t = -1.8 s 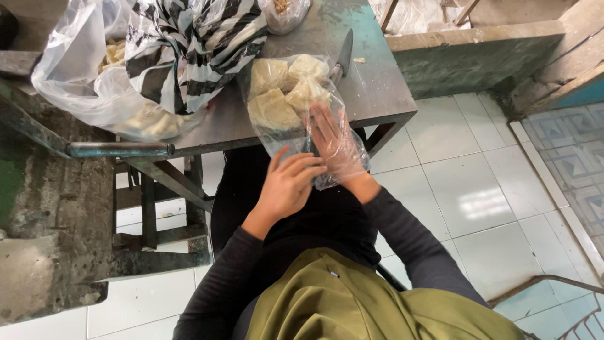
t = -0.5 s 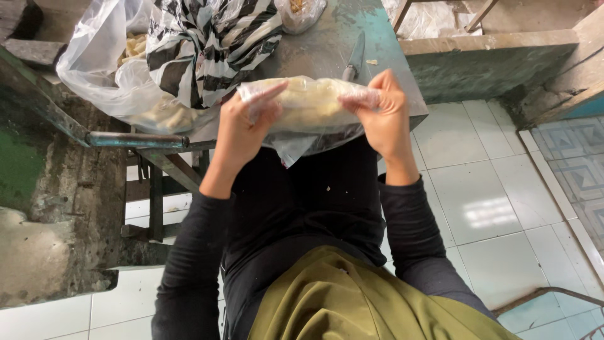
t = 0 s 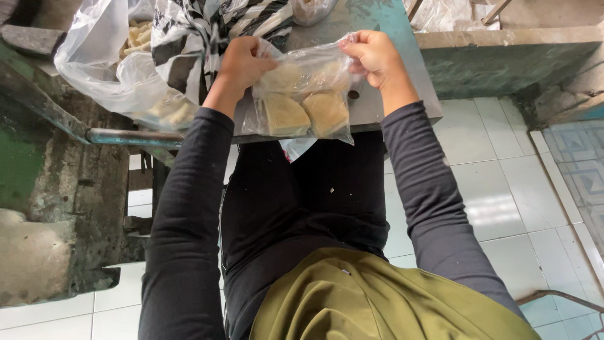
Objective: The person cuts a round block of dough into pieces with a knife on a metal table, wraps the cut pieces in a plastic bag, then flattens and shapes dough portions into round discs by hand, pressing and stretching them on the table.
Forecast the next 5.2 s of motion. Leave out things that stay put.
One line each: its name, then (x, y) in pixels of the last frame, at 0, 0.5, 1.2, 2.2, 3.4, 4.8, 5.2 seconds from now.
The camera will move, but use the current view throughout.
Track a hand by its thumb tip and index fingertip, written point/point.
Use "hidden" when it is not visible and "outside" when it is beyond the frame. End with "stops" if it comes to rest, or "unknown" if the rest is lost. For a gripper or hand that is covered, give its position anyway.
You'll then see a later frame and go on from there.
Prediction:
clear plastic bag of cut dough pieces: (302, 94) (311, 66) (315, 55) (310, 37) (301, 41) (311, 12) (317, 26)
left hand: (286, 59)/(268, 56) (302, 69)/outside outside (297, 16)/outside (321, 40)/(326, 31) outside outside
right hand: (332, 38)/(335, 34) outside (342, 11)/(326, 19) (336, 6)/(324, 2) (333, 23)/(307, 12) outside (309, 14)/(303, 13)

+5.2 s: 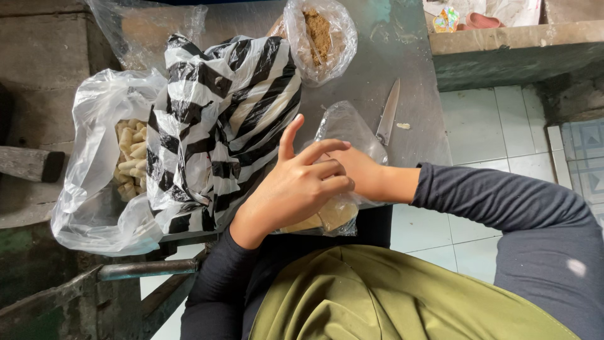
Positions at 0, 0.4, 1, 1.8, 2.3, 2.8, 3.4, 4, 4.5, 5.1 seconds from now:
clear plastic bag of cut dough pieces: (330, 203) (331, 210) (317, 190) (311, 190) (310, 190) (312, 193) (316, 180) (305, 131) outside outside
left hand: (334, 185)/(343, 186) (331, 194)/(341, 196) (316, 139)/(317, 120) (288, 156)/(295, 151) (263, 163)/(280, 149) (276, 191)/(282, 178) (282, 172)/(290, 153) (244, 131)/(232, 102) (259, 192)/(270, 165) (230, 195)/(238, 174)
right hand: (322, 183)/(315, 175) (317, 195)/(301, 183) (386, 133)/(385, 115) (340, 164)/(331, 150) (354, 173)/(334, 145) (347, 199)/(342, 169) (385, 162)/(340, 176) (316, 118)/(296, 120) outside outside

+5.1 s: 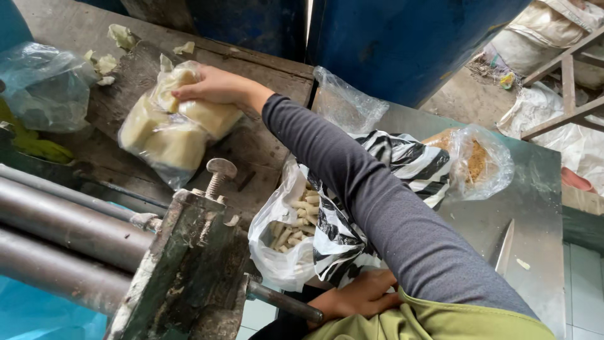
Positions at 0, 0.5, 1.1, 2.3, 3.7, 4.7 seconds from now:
black-and-white striped plastic bag: (377, 194) (377, 194) (389, 204) (391, 241) (397, 228) (398, 150)
metal-handled knife: (504, 251) (504, 251) (504, 251) (527, 185) (542, 197) (542, 197)
stack of round dough wrappers: hidden hidden hidden (525, 313) hidden (463, 184)
left hand: (402, 297)/(410, 278) (427, 330)/(438, 305) (442, 279)/(435, 260) outside/(438, 329) outside/(467, 329) (439, 251)/(398, 225)
right hand: (144, 86)/(146, 78) (293, 50)/(308, 53) (456, 281)/(474, 224) (536, 242)/(555, 227) (430, 234)/(417, 210) (560, 186)/(554, 170)

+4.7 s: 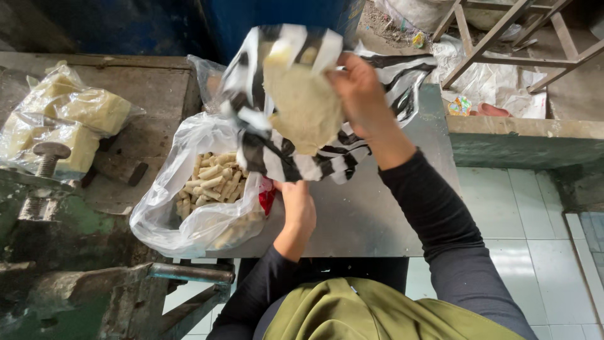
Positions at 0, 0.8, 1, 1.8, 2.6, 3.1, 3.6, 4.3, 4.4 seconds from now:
black-and-white striped plastic bag: (293, 109) (304, 90) (312, 101) (312, 133) (304, 132) (276, 80) (267, 93) (263, 101) (263, 101)
stack of round dough wrappers: (304, 106) (347, 214) (347, 214) (347, 214) (347, 214) (347, 214) (347, 214) (338, 219) (321, 223)
left hand: (307, 171)/(280, 164) (306, 125)/(311, 114) (316, 120)/(309, 104) (311, 145)/(285, 133) (276, 120)/(283, 112) (265, 73)/(262, 69) (280, 89)/(256, 101) (336, 218)/(331, 206) (319, 221)/(323, 210)
right hand: (328, 71)/(321, 61) (345, 172)/(396, 119) (311, 135)/(306, 112) (318, 148)/(310, 130) (322, 141)/(303, 105) (262, 42)/(251, 6) (366, 143)/(360, 123) (415, 199)/(416, 186) (465, 189)/(477, 182)

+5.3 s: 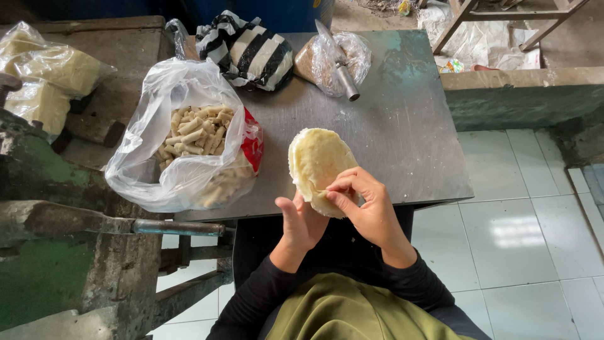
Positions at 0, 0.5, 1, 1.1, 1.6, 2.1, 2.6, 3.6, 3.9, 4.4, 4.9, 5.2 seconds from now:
stack of round dough wrappers: (323, 171) (324, 195) (327, 201) (329, 201) (334, 202) (333, 198) (320, 187) (309, 177) (306, 179) (304, 180) (294, 177) (292, 176)
thin round dough wrapper: hidden hidden hidden hidden hidden (340, 192) (330, 184) (313, 172) (311, 172) (330, 170) (421, 126) (378, 142)
left hand: (280, 201)/(321, 166) (330, 221)/(323, 188) (334, 220)/(327, 190) (335, 224)/(329, 192) (342, 225)/(337, 192) (329, 218)/(326, 188) (309, 205)/(323, 181) (292, 175)/(301, 165) (297, 177)/(302, 168) (276, 183)/(287, 172) (266, 179)/(277, 167) (278, 177)/(273, 160)
right hand: (329, 198)/(331, 193) (342, 187)/(341, 186) (340, 197)/(346, 189) (332, 218)/(343, 197) (346, 222)/(334, 222) (365, 173)/(357, 170) (321, 197)/(325, 184) (320, 168)/(317, 167) (318, 167)/(308, 164) (351, 148)/(341, 151) (426, 106)/(418, 106) (361, 155)/(358, 150)

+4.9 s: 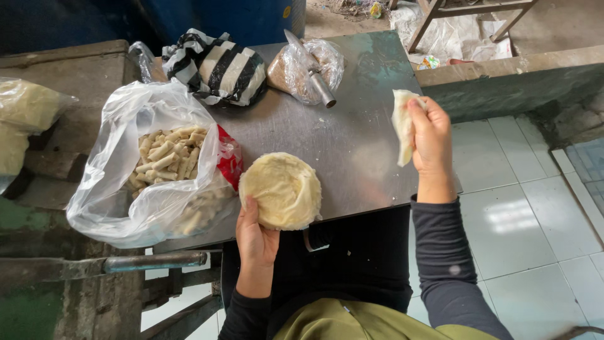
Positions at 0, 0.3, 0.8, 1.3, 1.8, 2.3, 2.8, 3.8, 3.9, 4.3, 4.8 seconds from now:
thin round dough wrapper: (404, 126) (362, 147) (362, 156) (362, 156) (362, 156) (362, 156) (362, 156) (362, 156) (362, 156) hidden hidden
thin round dough wrapper: hidden hidden hidden (277, 205) (272, 207) (252, 175) (283, 111) (399, 100) (386, 114) (374, 151) (373, 149)
left hand: (248, 198)/(259, 184) (260, 195)/(253, 177) (289, 223)/(280, 207) (273, 221)/(268, 212) (281, 241)/(281, 220) (287, 236)/(282, 219) (292, 230)/(287, 219) (382, 98)/(388, 93) (375, 127)/(379, 126) (360, 180)/(365, 178) (381, 187)/(391, 177)
right hand: (406, 105)/(398, 106) (346, 162)/(342, 158) (316, 198)/(309, 188) (281, 202)/(278, 198) (284, 220)/(269, 214) (249, 160)/(244, 158) (280, 80)/(276, 78) (421, 104)/(413, 97) (412, 128)/(407, 124) (400, 176)/(391, 172) (389, 141)/(390, 137)

